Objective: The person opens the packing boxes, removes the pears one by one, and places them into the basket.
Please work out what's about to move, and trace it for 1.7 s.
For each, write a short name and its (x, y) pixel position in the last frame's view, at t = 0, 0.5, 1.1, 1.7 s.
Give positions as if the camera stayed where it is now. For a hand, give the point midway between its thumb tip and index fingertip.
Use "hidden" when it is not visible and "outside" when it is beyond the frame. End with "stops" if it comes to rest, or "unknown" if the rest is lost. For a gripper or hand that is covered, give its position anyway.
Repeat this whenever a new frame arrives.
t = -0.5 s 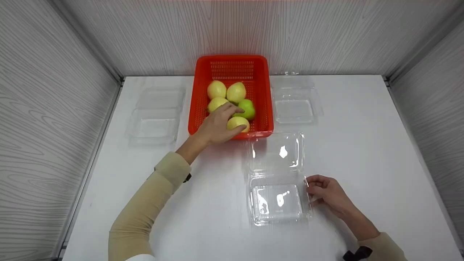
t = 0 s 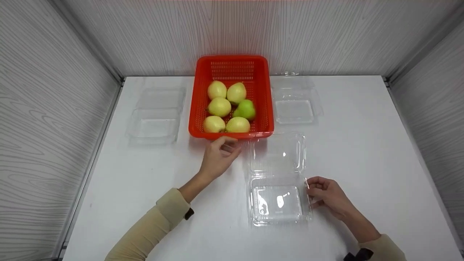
left hand: (237, 142) (245, 149) (245, 155) (243, 155)

